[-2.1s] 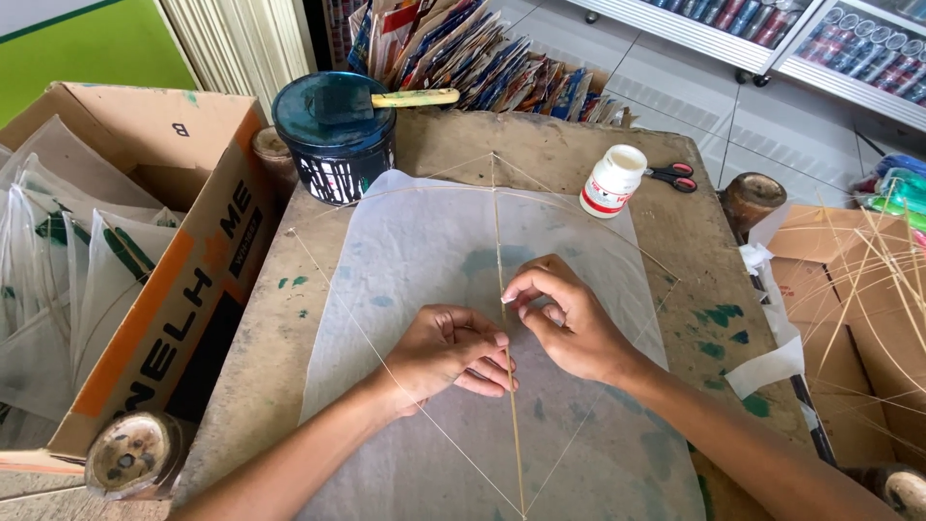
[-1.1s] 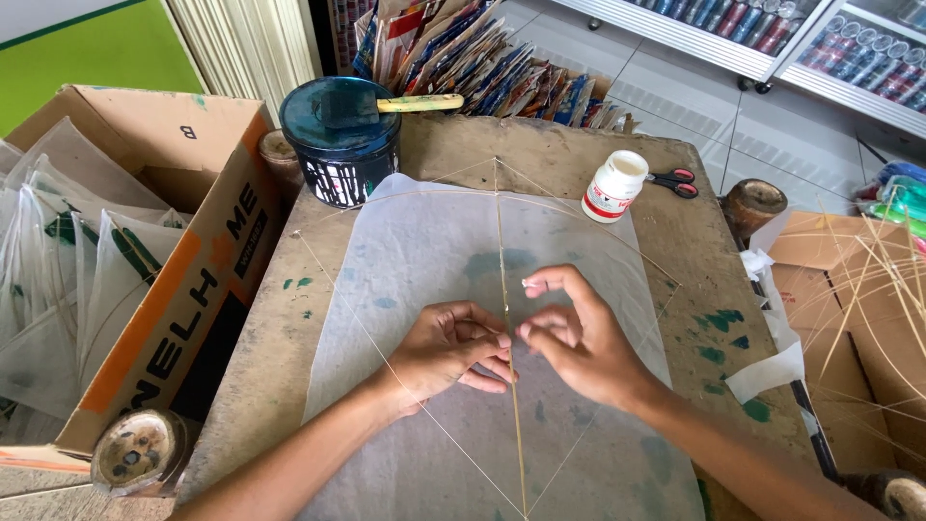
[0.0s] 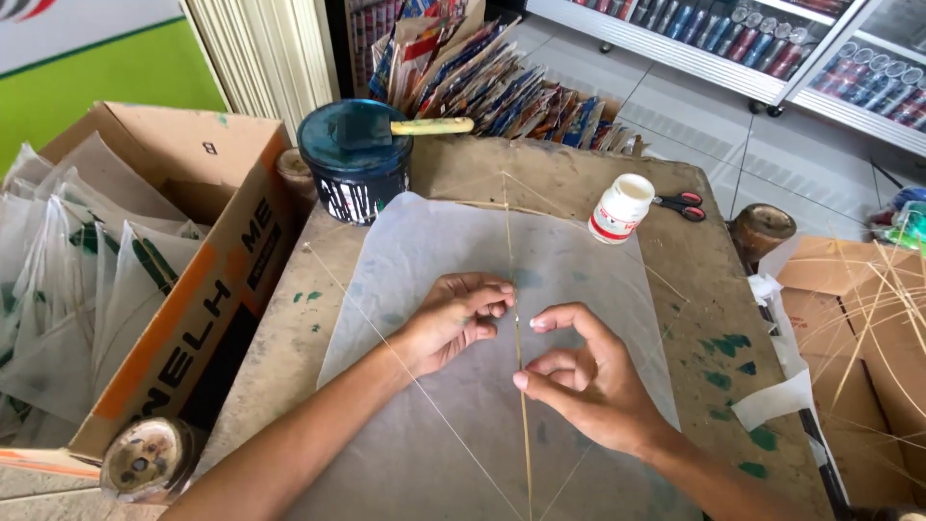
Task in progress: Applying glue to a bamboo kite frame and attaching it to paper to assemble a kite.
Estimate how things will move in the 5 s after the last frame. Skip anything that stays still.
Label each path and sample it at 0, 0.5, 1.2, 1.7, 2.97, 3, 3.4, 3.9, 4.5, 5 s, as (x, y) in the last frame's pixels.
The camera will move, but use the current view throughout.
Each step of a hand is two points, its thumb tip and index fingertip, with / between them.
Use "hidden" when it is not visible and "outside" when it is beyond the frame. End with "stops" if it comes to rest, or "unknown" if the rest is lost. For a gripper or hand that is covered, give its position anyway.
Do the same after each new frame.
right hand: (526, 387)/(540, 329) (547, 378)/(518, 354) (555, 339)/(520, 299) (554, 344)/(516, 315) (545, 351)/(508, 331) (546, 355)/(510, 336) (542, 348)/(507, 323) (543, 337)/(506, 306) (543, 373)/(506, 341) (544, 378)/(507, 347)

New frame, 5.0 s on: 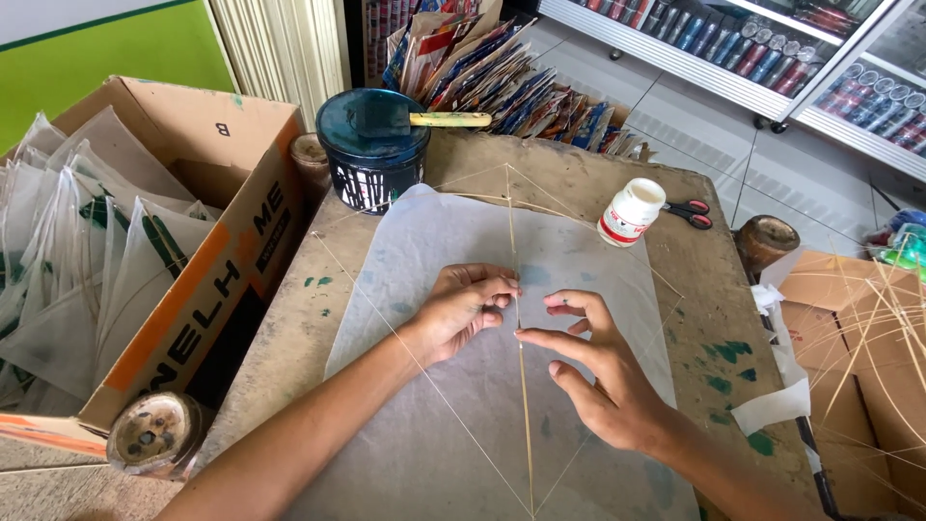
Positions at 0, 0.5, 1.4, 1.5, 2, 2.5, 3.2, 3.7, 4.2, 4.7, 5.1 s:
left hand: (511, 289)/(517, 284) (513, 290)/(516, 283) (512, 287)/(516, 278) (512, 289)/(516, 279) (516, 293)/(519, 281) (514, 293)/(518, 280) (510, 292)/(513, 285) (509, 295)/(512, 285) (514, 299)/(516, 285) stops
right hand: (556, 373)/(519, 341) (554, 400)/(516, 383) (551, 352)/(517, 330) (555, 345)/(519, 321) (561, 352)/(535, 309) (552, 368)/(521, 336) (558, 443)/(519, 415) (553, 452)/(522, 439) (556, 343)/(520, 325) (552, 390)/(509, 376) (559, 380)/(508, 359)

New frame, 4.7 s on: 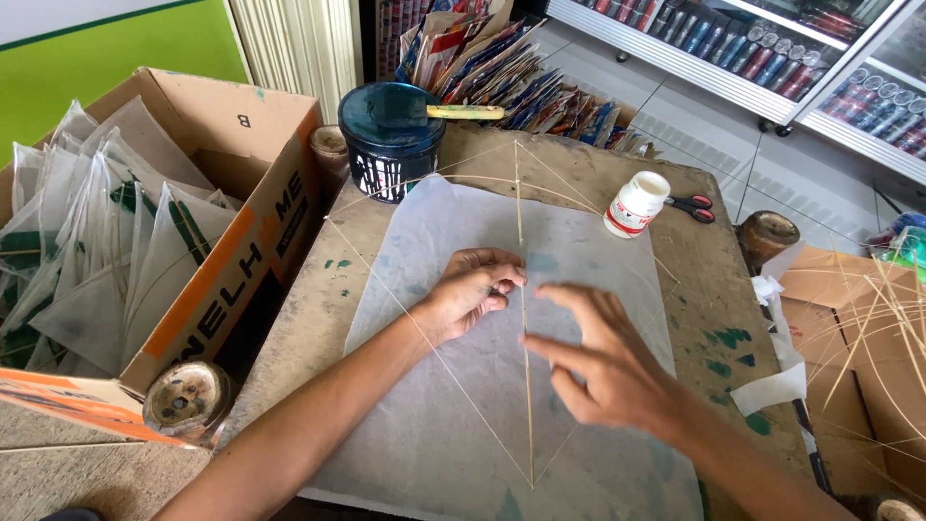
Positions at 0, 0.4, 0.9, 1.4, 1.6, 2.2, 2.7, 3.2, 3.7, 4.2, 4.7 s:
right hand: (557, 355)/(517, 341) (563, 345)/(517, 324) (567, 401)/(530, 385) (567, 398)/(525, 364) (570, 424)/(525, 404) (575, 405)/(523, 395) (573, 362)/(533, 343) (597, 467)/(547, 450) (582, 424)/(542, 404) (577, 432)/(526, 412) (559, 366)/(547, 314)

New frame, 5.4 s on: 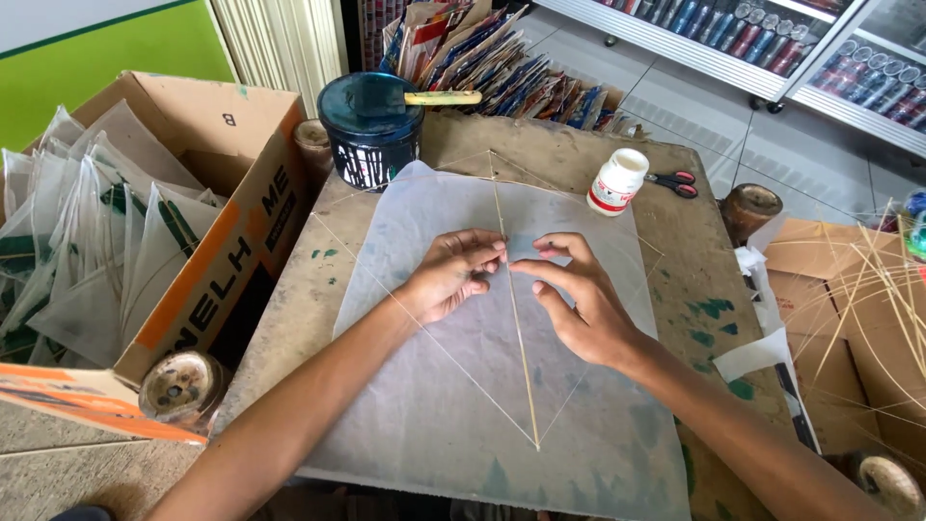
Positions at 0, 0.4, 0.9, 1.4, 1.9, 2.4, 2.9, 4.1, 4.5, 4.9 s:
bamboo kite frame with string: (509, 282) (511, 282) (514, 285) (534, 286) (579, 252) (644, 243) (634, 224) (594, 256) (590, 250) (586, 242)
left hand: (503, 248)/(508, 240) (506, 247)/(508, 240) (500, 249)/(504, 242) (499, 259)/(508, 264) (519, 307)/(527, 295) (519, 311)/(527, 300) (522, 314)/(527, 304) (586, 365)/(572, 328) (588, 369)/(564, 323) (582, 373)/(564, 317)
right hand: (538, 282)/(509, 266) (538, 278)/(523, 243) (547, 394)/(559, 294) (555, 402)/(591, 304) (580, 408)/(646, 328) (619, 426)/(726, 340) (626, 340)/(701, 265) (598, 340)/(633, 286) (610, 308)/(635, 261) (614, 201)/(632, 160)

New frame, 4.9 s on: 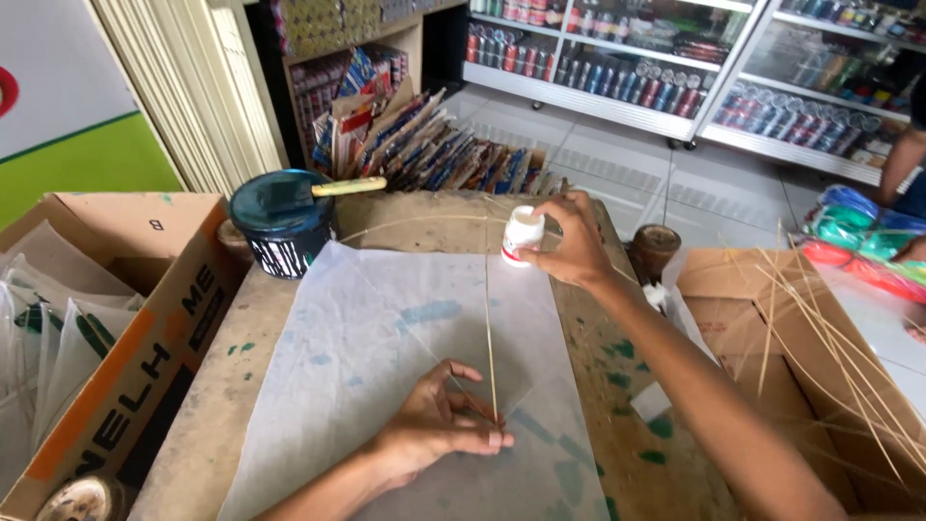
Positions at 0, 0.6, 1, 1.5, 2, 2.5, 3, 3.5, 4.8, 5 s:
left hand: (491, 440)/(480, 380) (491, 433)/(482, 386) (494, 434)/(485, 395) (496, 435)/(489, 401) (498, 435)/(498, 406) (499, 435)/(499, 407) (493, 438)/(494, 415) stops
right hand: (525, 257)/(535, 218) (525, 271)/(527, 235) (525, 271)/(525, 228) (525, 269)/(530, 232) (549, 263)/(544, 215) (540, 393)/(510, 378) (536, 399)/(505, 397) (532, 390)/(498, 406) (543, 383)/(494, 386) (543, 363)/(493, 355)

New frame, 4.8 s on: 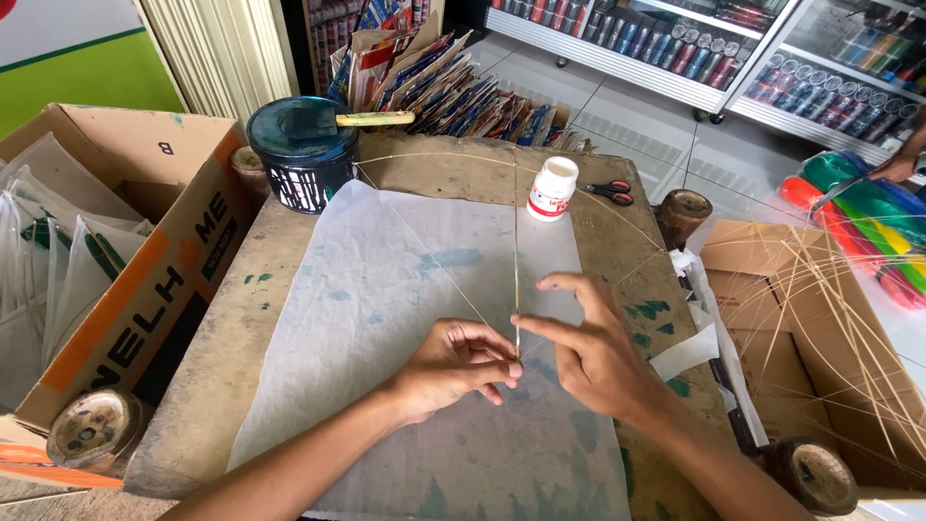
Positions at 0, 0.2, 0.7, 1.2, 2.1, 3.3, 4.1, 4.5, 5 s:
left hand: (518, 374)/(520, 359) (519, 374)/(518, 358) (516, 372)/(518, 356) (513, 372)/(515, 355) (514, 371)/(517, 356) (497, 338)/(508, 358) stops
right hand: (568, 327)/(519, 326) (569, 308)/(519, 297) (564, 312)/(518, 304) (562, 329)/(517, 328) (567, 331)/(521, 322) (557, 374)/(513, 363) (560, 352)/(514, 344) (560, 348)/(515, 332) (560, 327)/(505, 329)

